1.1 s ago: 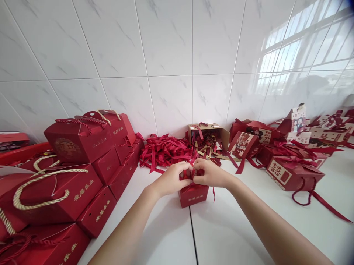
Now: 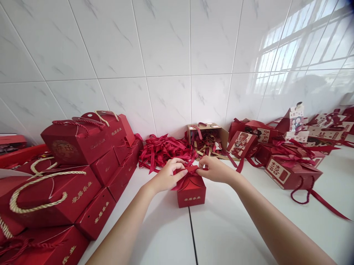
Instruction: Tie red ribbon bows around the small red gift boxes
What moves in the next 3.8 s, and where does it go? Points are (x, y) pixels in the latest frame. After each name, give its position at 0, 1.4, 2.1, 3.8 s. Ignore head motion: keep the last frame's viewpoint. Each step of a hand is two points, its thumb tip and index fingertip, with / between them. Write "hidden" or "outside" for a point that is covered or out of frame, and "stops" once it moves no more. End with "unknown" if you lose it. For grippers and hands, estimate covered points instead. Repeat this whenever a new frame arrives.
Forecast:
small red gift box with ribbon bow: (191, 190) (182, 185) (278, 136) hidden
left hand: (187, 170)/(184, 176) (174, 163)/(173, 157) (172, 172)/(171, 166) (177, 184)/(181, 173)
right hand: (200, 172)/(205, 174) (186, 195)/(183, 162) (236, 133)/(254, 118) (141, 138)/(142, 140)

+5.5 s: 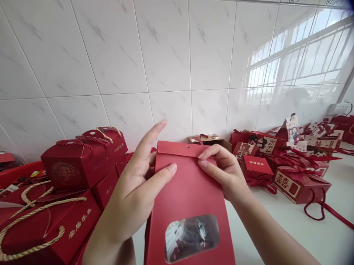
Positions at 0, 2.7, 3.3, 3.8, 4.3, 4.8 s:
red gift pouch with window: (188, 206) hidden (183, 187) (201, 191) (211, 190) (213, 191)
white wedding couple card: hidden (226, 130) (200, 153) (210, 163) (207, 167) (207, 169)
right hand: (201, 161)/(204, 159) (235, 133)/(242, 120) (215, 156)/(219, 123) (217, 146)/(219, 141) (212, 154)/(216, 144) (213, 155)/(215, 145)

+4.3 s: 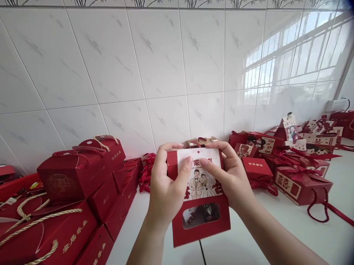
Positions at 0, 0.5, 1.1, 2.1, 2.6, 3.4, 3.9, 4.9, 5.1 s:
red gift pouch with window: (198, 199) (199, 200) (201, 200) hidden hidden (215, 219) (226, 217) (226, 237) (215, 237)
white wedding couple card: (199, 174) (199, 175) (199, 176) hidden hidden (218, 226) (229, 228) (227, 247) (213, 242)
short red ribbon handle: hidden hidden hidden hidden (207, 166) (233, 191) (244, 190) (264, 228) (253, 206)
right hand: (203, 160)/(208, 149) (204, 161)/(206, 150) (204, 162)/(208, 150) (212, 168)/(212, 169) (205, 170)/(206, 169) (230, 192)/(236, 188) (241, 194)/(253, 188) (268, 226)/(263, 219) (257, 204)/(263, 212)

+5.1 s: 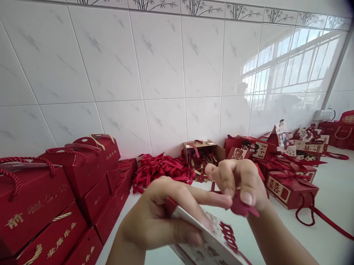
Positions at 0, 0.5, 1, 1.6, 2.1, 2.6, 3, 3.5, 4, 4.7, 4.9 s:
red gift pouch with window: (207, 237) (177, 194) (186, 192) (200, 182) (196, 181) (181, 176) (201, 188) (205, 189) (200, 186) (196, 180) (197, 179)
white wedding couple card: (205, 241) (179, 183) (186, 188) (200, 183) (198, 182) (172, 177) (200, 192) (207, 195) (203, 192) (198, 187) (198, 186)
short red ribbon handle: (243, 207) (208, 192) (208, 194) (215, 190) (213, 187) (200, 171) (245, 163) (243, 195) (233, 187) (236, 194) (233, 192)
left hand: (203, 248)/(211, 242) (174, 176)/(179, 173) (194, 187)/(204, 181) (214, 197)/(209, 191) (203, 187)/(200, 187) (182, 172)/(177, 170) (211, 192)/(209, 192) (219, 202)/(219, 202) (214, 196)/(213, 196) (212, 189)/(213, 191) (209, 188)/(213, 183)
right hand: (247, 205)/(252, 213) (212, 193)/(215, 197) (204, 190)/(205, 193) (206, 187)/(221, 184) (214, 187)/(210, 164) (211, 175)/(213, 178) (250, 154)/(267, 145) (229, 183)/(228, 175) (222, 182)/(215, 179) (234, 188)/(223, 192) (228, 187)/(221, 190)

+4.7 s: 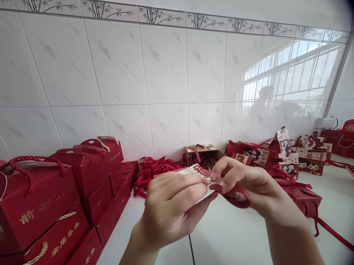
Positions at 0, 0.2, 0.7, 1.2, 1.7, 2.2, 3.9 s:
red gift pouch with window: (199, 183) (200, 182) (198, 182) (198, 181) (197, 188) (200, 194) (247, 140)
white wedding couple card: (201, 190) (201, 189) (199, 190) (198, 189) (195, 189) (199, 190) (250, 138)
short red ribbon handle: (237, 197) (234, 196) (232, 199) (231, 195) (226, 189) (220, 181) hidden
left hand: (214, 192)/(215, 193) (211, 191)/(216, 186) (209, 190)/(212, 191) (210, 190)/(216, 188) (209, 184)/(211, 174) (202, 180)/(209, 176) (158, 157)/(144, 148)
right hand: (235, 192)/(225, 195) (229, 191)/(222, 193) (230, 195)/(223, 192) (233, 193)/(228, 186) (229, 194)/(227, 182) (221, 191)/(216, 175) (254, 140)/(256, 132)

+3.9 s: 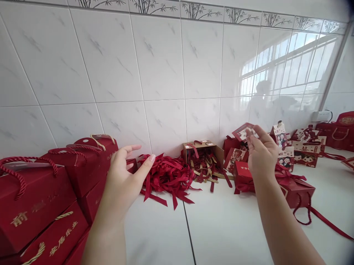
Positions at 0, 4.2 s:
red rope-handled box with gold emblem: (76, 168) (59, 166)
red rope-handled box with gold lettering: (33, 205) (20, 210)
right hand: (251, 135)/(253, 126) (89, 146)/(85, 151)

